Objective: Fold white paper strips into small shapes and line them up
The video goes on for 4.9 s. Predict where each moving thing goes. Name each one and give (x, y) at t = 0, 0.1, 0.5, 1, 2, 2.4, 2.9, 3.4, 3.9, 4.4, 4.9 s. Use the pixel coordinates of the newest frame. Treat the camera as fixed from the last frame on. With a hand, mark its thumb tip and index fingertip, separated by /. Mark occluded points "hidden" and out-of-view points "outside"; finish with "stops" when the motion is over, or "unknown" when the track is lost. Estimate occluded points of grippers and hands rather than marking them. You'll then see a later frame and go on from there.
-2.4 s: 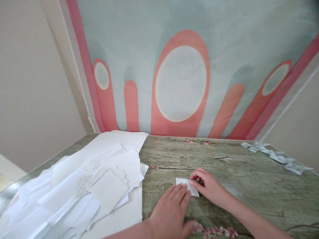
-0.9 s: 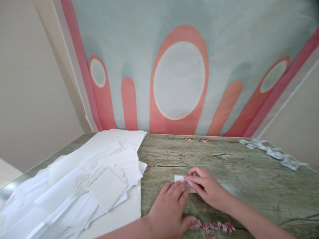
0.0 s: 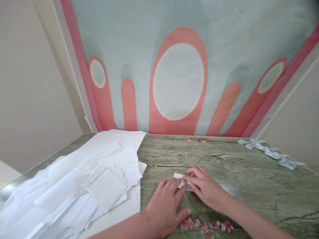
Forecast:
left hand: (193, 213)/(189, 188) (192, 211)/(189, 189) (191, 206)/(188, 188) (190, 204)/(185, 183) (193, 212)/(186, 185) (189, 207)/(182, 185) (183, 202)/(175, 184) (179, 192)/(179, 190) (180, 198)/(180, 199) (186, 202)/(178, 199) (185, 201)/(180, 199)
right hand: (190, 182)/(182, 180) (190, 182)/(183, 180) (192, 184)/(184, 182) (189, 196)/(183, 189) (197, 191)/(185, 186) (194, 193)/(185, 187) (193, 190)/(186, 191) (191, 191)/(185, 192) (189, 203)/(184, 199) (195, 201)/(186, 198) (196, 196)/(187, 193)

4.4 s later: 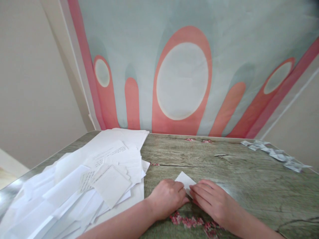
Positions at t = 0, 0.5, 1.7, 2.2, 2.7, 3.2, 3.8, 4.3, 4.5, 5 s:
left hand: (189, 201)/(182, 197) (189, 200)/(183, 197) (188, 200)/(190, 189) (189, 203)/(188, 189) (189, 203)/(188, 189) (189, 203)/(188, 189) (189, 203)/(188, 189) (184, 194)/(187, 191) (185, 197)/(187, 191) (187, 201)/(187, 190)
right hand: (198, 200)/(190, 197) (200, 195)/(191, 192) (194, 183)/(196, 189) (194, 182)/(197, 187) (194, 182)/(197, 186) (193, 182)/(196, 186) (195, 186)/(188, 183) (195, 186)/(186, 184) stops

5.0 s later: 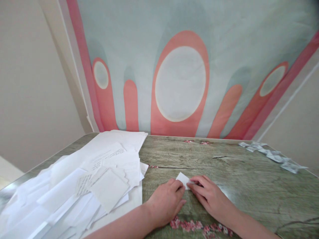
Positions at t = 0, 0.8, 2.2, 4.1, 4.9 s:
right hand: (195, 191)/(185, 187) (195, 192)/(186, 183) (191, 189)/(193, 195) (192, 187)/(192, 189) (195, 190)/(185, 188)

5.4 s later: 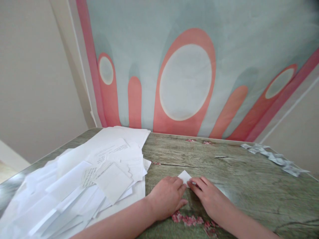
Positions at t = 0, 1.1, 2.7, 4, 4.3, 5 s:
small folded white paper: (185, 178) (185, 177) (188, 180) (188, 183) stops
right hand: (198, 193)/(188, 184) (200, 195)/(189, 184) (208, 200)/(198, 194) (200, 195)/(194, 193) (197, 197)/(191, 191) (201, 197)/(188, 191)

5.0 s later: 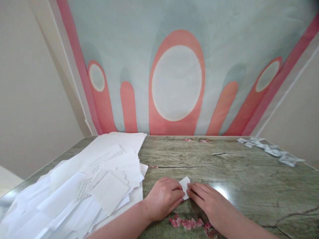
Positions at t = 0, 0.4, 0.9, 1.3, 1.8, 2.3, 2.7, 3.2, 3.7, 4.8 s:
right hand: (201, 199)/(187, 194) (205, 205)/(187, 194) (223, 212)/(190, 187) (219, 211)/(187, 196) (217, 212)/(188, 197) (218, 214)/(188, 197) (213, 211)/(187, 198) (214, 210)/(187, 198) (207, 205)/(187, 200) (199, 204)/(187, 197)

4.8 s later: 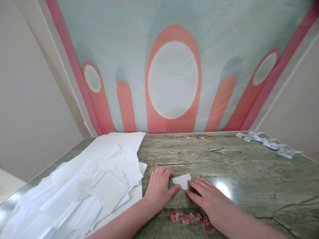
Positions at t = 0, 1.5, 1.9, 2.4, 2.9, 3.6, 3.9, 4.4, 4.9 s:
left hand: (178, 186)/(174, 178) (177, 184)/(175, 179) (177, 186)/(178, 180) (178, 186)/(181, 183) (180, 187)/(182, 185) (180, 186)/(183, 186) (180, 186)/(182, 189) (185, 199)/(182, 187) (183, 203)/(176, 188)
right hand: (197, 199)/(185, 193) (197, 196)/(183, 189) (196, 193)/(182, 188) (192, 190)/(183, 189) (192, 189)/(183, 183) (187, 185)/(184, 186) (189, 185)/(183, 186) (188, 188)/(183, 187) (193, 186)/(188, 186)

